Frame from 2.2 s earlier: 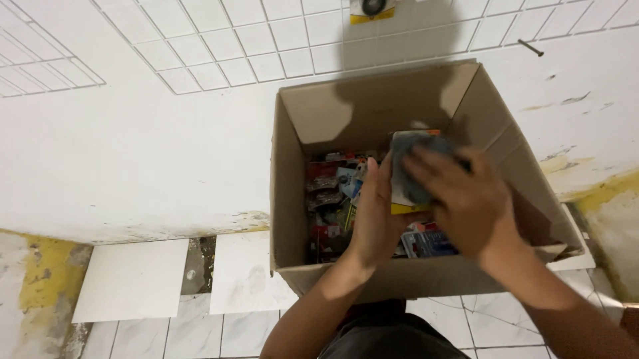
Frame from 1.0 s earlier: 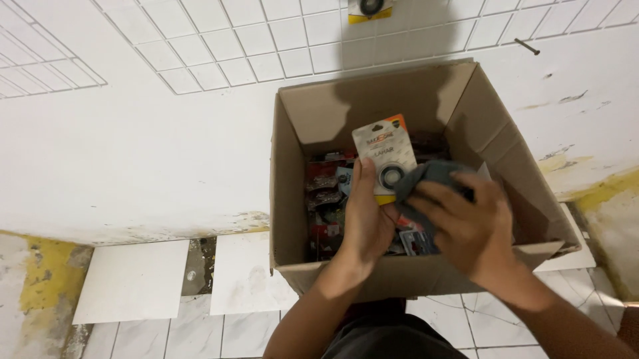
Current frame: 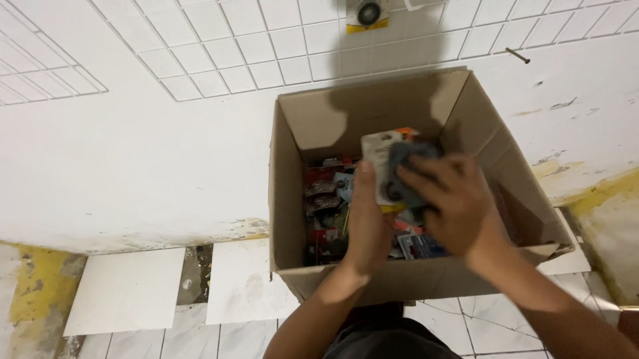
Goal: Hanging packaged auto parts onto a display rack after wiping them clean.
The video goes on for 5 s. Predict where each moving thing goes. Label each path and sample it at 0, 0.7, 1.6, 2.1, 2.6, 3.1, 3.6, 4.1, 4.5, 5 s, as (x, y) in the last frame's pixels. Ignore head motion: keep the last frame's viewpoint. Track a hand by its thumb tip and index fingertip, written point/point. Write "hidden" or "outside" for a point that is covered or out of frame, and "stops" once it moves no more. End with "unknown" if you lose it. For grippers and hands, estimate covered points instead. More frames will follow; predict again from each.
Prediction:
white and yellow bearing package: (387, 171) (387, 164) (409, 62) (382, 20) outside outside outside stops
gray cloth with yellow and black trim: (413, 174) (408, 250) (408, 250) (408, 250) (408, 250) (408, 250) (408, 250) (408, 250) (435, 213) (470, 170)
left hand: (362, 169)/(392, 159) (375, 165)/(381, 150) (378, 60)/(379, 47) (351, 4)/(348, 9) outside outside outside/(340, 8) (373, 131)/(364, 123) (365, 180)/(360, 179) (379, 199)/(372, 197)
right hand: (431, 200)/(405, 171) (435, 191)/(426, 172) (454, 55)/(445, 50) (412, 13)/(412, 1) outside outside outside (397, 230)/(380, 186) (411, 199)/(414, 192) (434, 182)/(401, 157)

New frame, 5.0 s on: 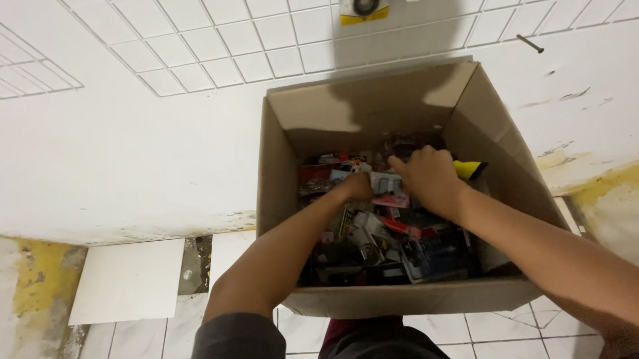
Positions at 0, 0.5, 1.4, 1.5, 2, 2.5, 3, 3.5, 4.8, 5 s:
gray cloth with yellow and black trim: (449, 175) (458, 184) (408, 167) (411, 155) (440, 77) hidden (239, 26) outside (239, 21) (247, 25)
white and yellow bearing package: hidden hidden (375, 136) (382, 136) (376, 137) (383, 154) (388, 159) (389, 160) (373, 142) (374, 148)
left hand: (372, 195)/(366, 193) (366, 201)/(359, 172) (386, 105)/(378, 104) (374, 95)/(363, 89) (344, 108)/(365, 92) (355, 104)/(390, 118) (361, 107)/(404, 123) (366, 118)/(394, 138) (352, 93)/(394, 115) (351, 105)/(385, 120)
right hand: (426, 181)/(394, 154) (425, 190)/(394, 158) (374, 136)/(382, 103) (391, 120)/(391, 100) (420, 96)/(454, 58) (381, 157)/(368, 137) (388, 142)/(385, 120) (374, 161)/(379, 154) (375, 136)/(378, 119) (373, 138)/(373, 120)

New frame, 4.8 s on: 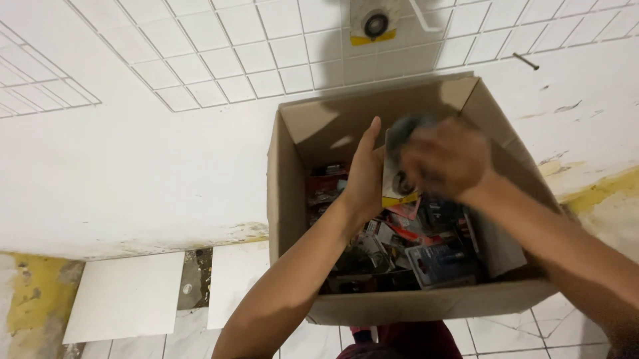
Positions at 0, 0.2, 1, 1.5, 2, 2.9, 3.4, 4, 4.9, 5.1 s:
gray cloth with yellow and black trim: (409, 143) (405, 143) (401, 154) (411, 130) (396, 148) (402, 155) (394, 170) (398, 146) (391, 175) (395, 164)
white and yellow bearing package: (400, 170) (398, 174) (394, 174) (390, 165) (388, 168) (360, 141) (360, 144) (388, 161) (382, 155) (381, 152)
left hand: (377, 123)/(419, 142) (374, 134)/(406, 146) (370, 130)/(399, 137) (370, 116)/(385, 120) (361, 116)/(400, 131) (316, 115)/(365, 101) (319, 120)/(355, 108) (385, 122)/(406, 117) (344, 118)/(394, 113) (345, 119)/(393, 113)
right hand: (404, 166)/(406, 149) (401, 167)/(400, 149) (393, 176)/(392, 162) (401, 142)/(401, 127) (389, 173)/(388, 149) (392, 157)/(395, 153) (382, 183)/(388, 174) (393, 140)/(398, 133) (385, 189)/(388, 177) (388, 178)/(392, 168)

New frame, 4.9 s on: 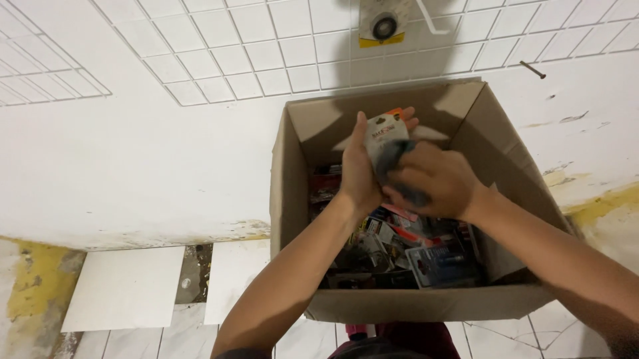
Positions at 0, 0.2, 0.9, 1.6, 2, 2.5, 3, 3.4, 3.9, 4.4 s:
gray cloth with yellow and black trim: (397, 170) (401, 159) (400, 163) (399, 172) (406, 159) (422, 135) (417, 142) (429, 127) (411, 147) (408, 152)
white and yellow bearing package: (388, 150) (387, 147) (395, 153) (395, 152) (406, 166) (408, 173) stops
left hand: (352, 111)/(403, 107) (353, 112)/(402, 107) (358, 119)/(412, 119) (360, 112)/(414, 114) (392, 121)/(428, 140) (396, 124)/(431, 139) (393, 114)/(433, 134) (391, 120)/(424, 134) (383, 120)/(417, 127) (392, 115)/(418, 130)
right hand: (391, 184)/(394, 172) (394, 173)/(399, 163) (391, 179)/(395, 171) (397, 201)/(399, 180) (399, 182)/(404, 162) (410, 153)/(417, 137) (404, 161)/(413, 148) (416, 139)/(427, 131) (399, 168)/(410, 155) (393, 168)/(400, 159)

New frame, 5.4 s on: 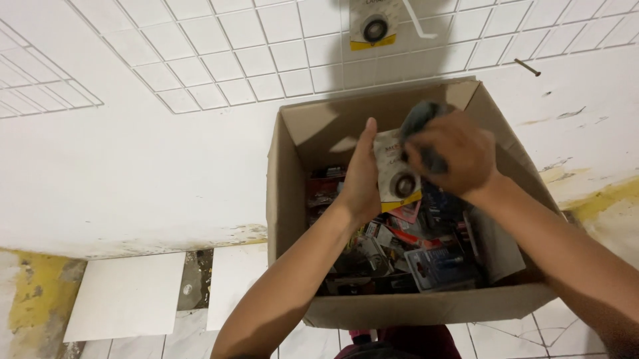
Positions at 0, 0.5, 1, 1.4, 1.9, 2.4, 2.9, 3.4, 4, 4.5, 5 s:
gray cloth with yellow and black trim: (423, 132) (410, 153) (410, 158) (411, 157) (416, 139) (410, 155) (427, 141) (389, 152) (383, 167) (389, 178) (389, 178)
white and yellow bearing package: (397, 170) (362, 145) (362, 144) (367, 148) (400, 176) (402, 186) (377, 166) (390, 170) (377, 160) stops
left hand: (376, 118)/(419, 132) (313, 118)/(366, 89) (307, 122)/(357, 92) (319, 122)/(369, 98) (379, 119)/(419, 142) (395, 127)/(424, 152) (352, 111)/(387, 117) (357, 122)/(389, 130) (344, 122)/(383, 115) (356, 119)/(396, 114) (352, 118)/(391, 114)
right hand: (411, 147)/(415, 136) (399, 160)/(403, 155) (399, 164)/(402, 158) (398, 171)/(407, 161) (405, 147)/(416, 148) (399, 178)/(409, 171) (406, 147)/(421, 102) (403, 166)/(381, 161) (381, 192)/(372, 160) (385, 199)/(383, 183) (381, 206)/(383, 186)

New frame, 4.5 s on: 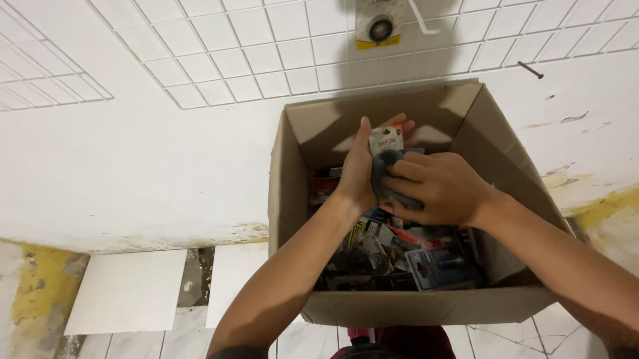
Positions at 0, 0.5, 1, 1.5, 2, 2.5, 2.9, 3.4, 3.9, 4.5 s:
gray cloth with yellow and black trim: (391, 177) (391, 178) (414, 161) (412, 149) (405, 148) (396, 162) (436, 150) (406, 151) (379, 185) (402, 155)
white and yellow bearing package: (387, 160) (384, 160) (381, 157) (400, 175) (399, 176) (380, 161) (393, 138) (372, 147) (375, 152) (385, 170)
left hand: (360, 119)/(399, 114) (356, 118)/(395, 115) (349, 118)/(391, 108) (379, 130)/(411, 140) (382, 128)/(414, 141) (364, 118)/(388, 115) (365, 102)/(356, 110) (329, 107)/(388, 102) (350, 107)/(391, 114) (383, 119)/(389, 132)
right hand: (387, 198)/(386, 182) (382, 205)/(385, 185) (405, 150)/(413, 152) (402, 148)/(410, 137) (403, 164)/(402, 149) (374, 187)/(387, 147) (407, 147)/(405, 133) (401, 176)/(404, 151) (388, 210)/(372, 195) (401, 174)/(393, 152)

